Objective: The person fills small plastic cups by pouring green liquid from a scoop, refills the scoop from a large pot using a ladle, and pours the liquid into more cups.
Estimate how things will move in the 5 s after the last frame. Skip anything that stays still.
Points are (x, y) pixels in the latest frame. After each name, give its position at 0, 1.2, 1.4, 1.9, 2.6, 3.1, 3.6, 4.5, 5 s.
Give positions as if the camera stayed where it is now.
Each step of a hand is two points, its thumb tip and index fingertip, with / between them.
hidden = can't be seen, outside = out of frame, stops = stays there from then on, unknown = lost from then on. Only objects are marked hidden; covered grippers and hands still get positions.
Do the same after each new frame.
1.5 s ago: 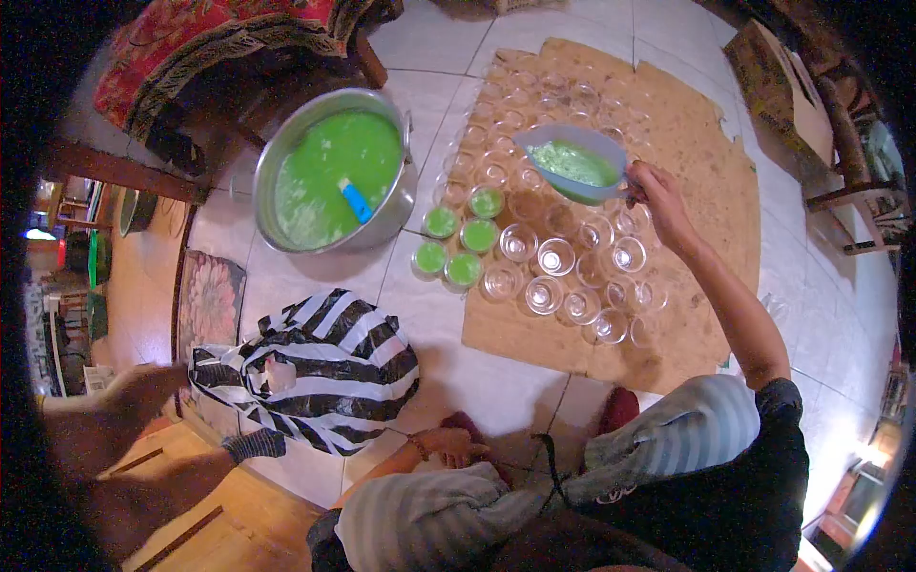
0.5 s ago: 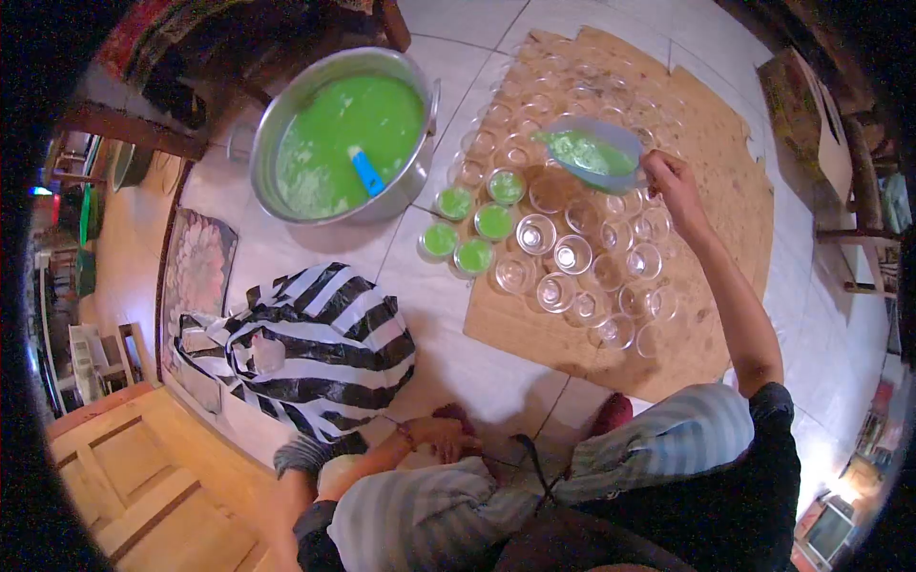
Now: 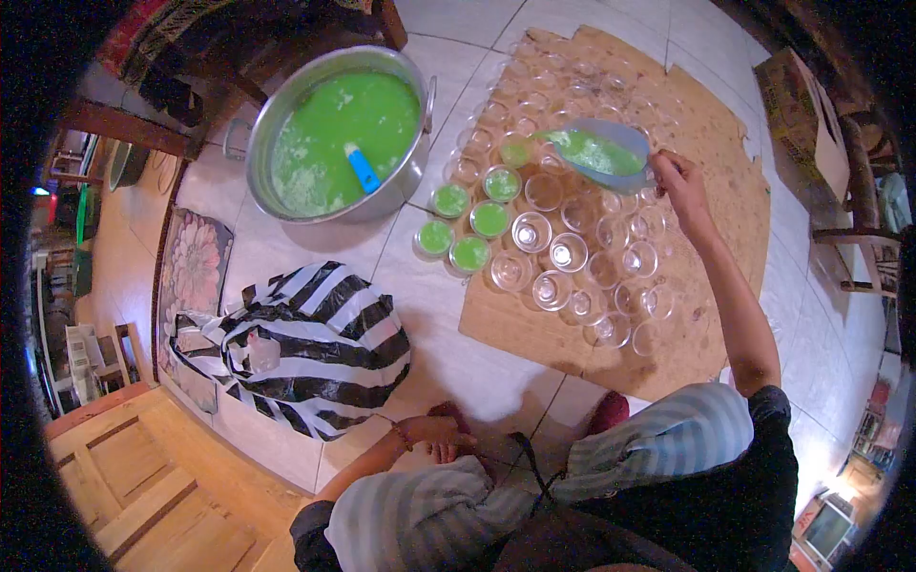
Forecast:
translucent blue plastic scoop: (601, 153) (611, 155) (609, 154) (609, 154) (597, 145) (549, 151) stops
right hand: (654, 157)/(645, 160) (661, 157)/(656, 169) (659, 156)/(655, 168) (656, 153)/(652, 166) (655, 148)/(656, 170) (603, 141)/(608, 161) (597, 141)/(598, 152) (604, 138)/(610, 153) (601, 138)/(610, 155)

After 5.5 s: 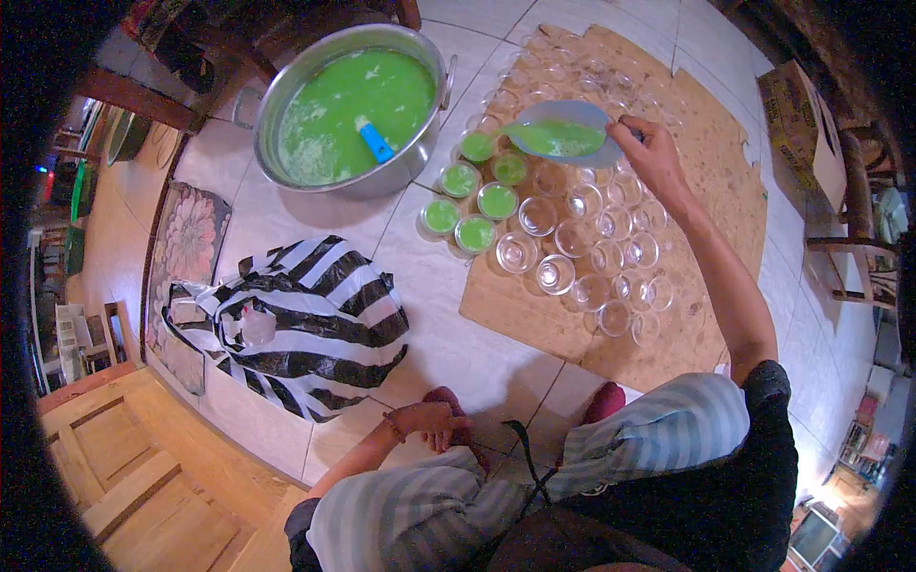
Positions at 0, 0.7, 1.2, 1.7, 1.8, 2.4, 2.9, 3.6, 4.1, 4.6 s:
translucent blue plastic scoop: (567, 133) (565, 124) (571, 107) (573, 107) (573, 107) (575, 104) (576, 103) (573, 103) (574, 106) (590, 108)
right hand: (613, 123)/(619, 140) (626, 115)/(623, 135) (620, 95)/(617, 110) (611, 93)/(615, 97) (611, 94)/(616, 97) (614, 93)/(618, 98) (615, 93)/(617, 96) (611, 94)/(615, 96) (613, 94)/(616, 102) (647, 110)/(643, 126)

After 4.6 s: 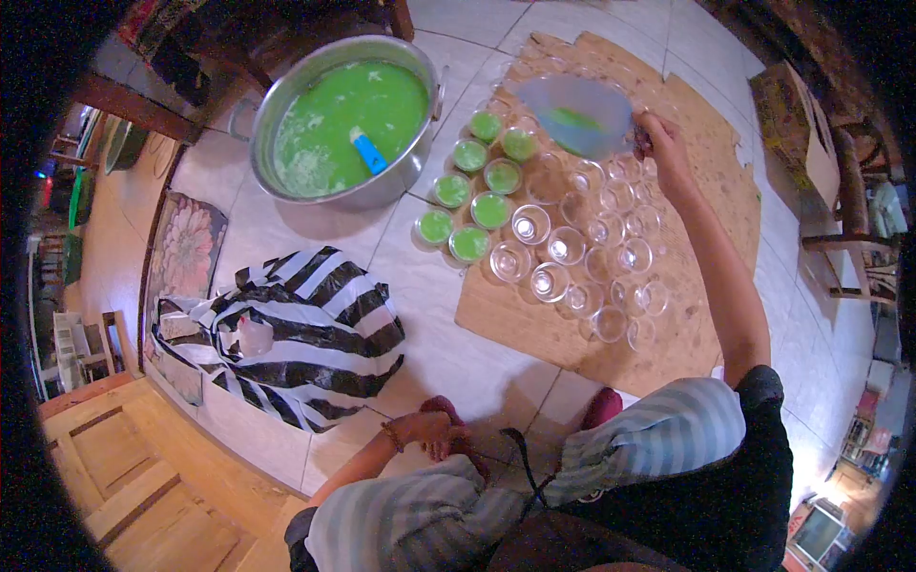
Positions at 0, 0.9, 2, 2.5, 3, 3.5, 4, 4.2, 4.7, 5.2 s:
translucent blue plastic scoop: (581, 116) (588, 174) (587, 174) (594, 156) (600, 119) (603, 121) (607, 119) (607, 116) stops
right hand: (637, 116)/(634, 132) (632, 172)/(633, 173) (632, 166)/(641, 184) (652, 151)/(648, 167) (642, 110)/(638, 117) (635, 108)/(640, 109) (637, 103)/(644, 104) stops

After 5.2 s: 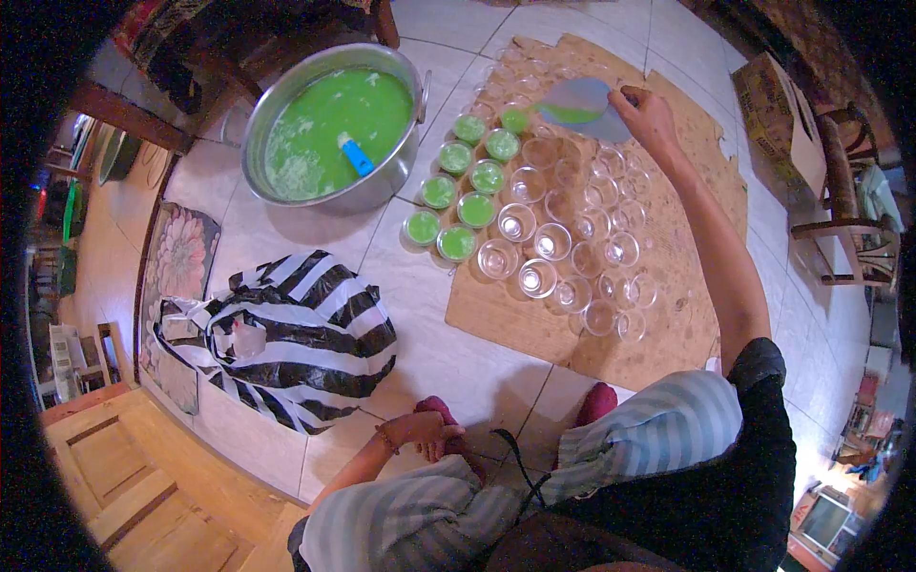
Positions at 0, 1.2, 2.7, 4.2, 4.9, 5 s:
translucent blue plastic scoop: (582, 107) (582, 111) (544, 82) (542, 83) (194, 287) (200, 286)
left hand: (461, 431)/(438, 457) (461, 431)/(438, 457) (461, 432)/(436, 457) (510, 353)/(511, 321) (246, 334)/(246, 307) (246, 335)/(240, 307)
right hand: (612, 92)/(619, 93) (619, 92)/(618, 106) (556, 63)/(569, 60) (590, 138)/(568, 145) (352, 204)/(344, 188) (346, 175)/(348, 158)

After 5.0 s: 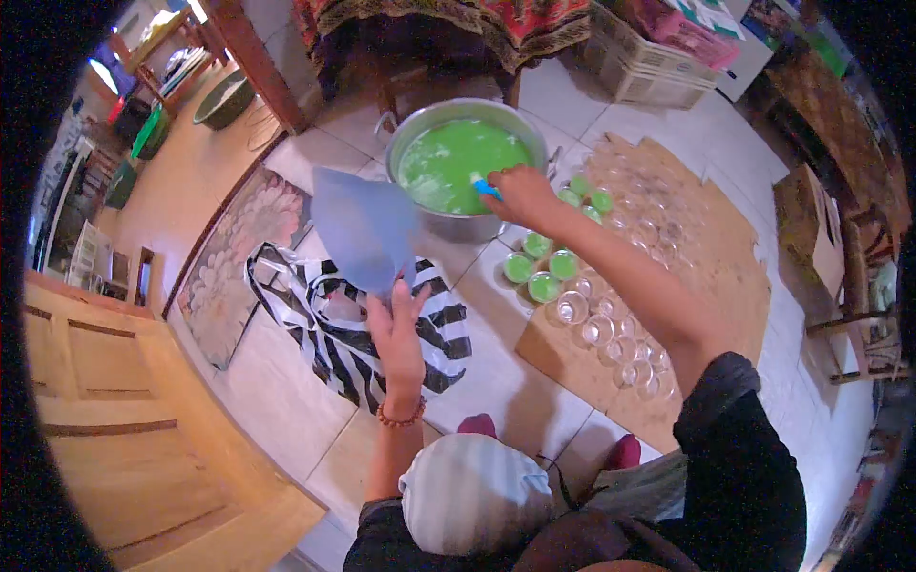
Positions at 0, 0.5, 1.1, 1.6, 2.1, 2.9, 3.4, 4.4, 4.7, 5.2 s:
translucent blue plastic scoop: (365, 232) (343, 225) (331, 235) (343, 231) (373, 210) (389, 172) (389, 153) (425, 134) (416, 137) (414, 135)
cream ladle with blue handle: (478, 182) (461, 149) (460, 163) (508, 169) (521, 154) (544, 178) (548, 132) (517, 107) (499, 145) (546, 118)
left hand: (398, 286)/(390, 266) (382, 280)/(376, 262) (374, 287)/(370, 269) (386, 287)/(383, 267) (401, 290)/(397, 264) (408, 246)/(403, 230) (414, 205)/(397, 197) (437, 174)/(435, 189) (425, 177)/(425, 188) (428, 178)/(423, 193)
right hand: (493, 203)/(496, 192) (471, 135)/(472, 142) (486, 145)/(487, 147) (519, 152)/(529, 152) (552, 127)/(552, 139) (563, 159)/(565, 164) (597, 91)/(598, 106) (531, 130)/(529, 117) (511, 151)/(512, 143) (590, 80)/(588, 91)

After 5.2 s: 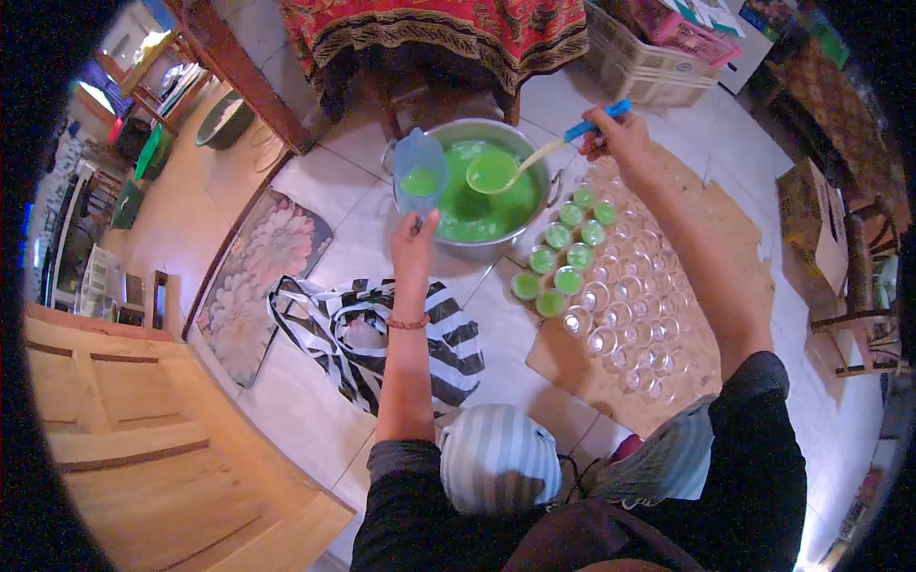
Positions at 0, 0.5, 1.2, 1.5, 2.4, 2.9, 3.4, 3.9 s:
translucent blue plastic scoop: (419, 173) (449, 186) (429, 177) (427, 179) (447, 184) (440, 182) (503, 168) (603, 161)
cream ladle with blue handle: (547, 149) (508, 114) (526, 182) (549, 166) (494, 137) (501, 216) (489, 211) (477, 206)
left hand: (436, 216)/(432, 229) (464, 212)/(453, 231) (444, 218)/(442, 233) (442, 219)/(439, 231) (456, 222)/(457, 236) (452, 228)/(452, 234) (509, 224)/(511, 219) (585, 209)/(588, 203)
right hand: (589, 112)/(587, 121) (534, 83)/(543, 84) (540, 206)/(532, 193) (584, 138)/(584, 145) (522, 180)/(516, 157) (541, 256)/(511, 240) (498, 207)/(492, 219) (595, 190)/(577, 198)

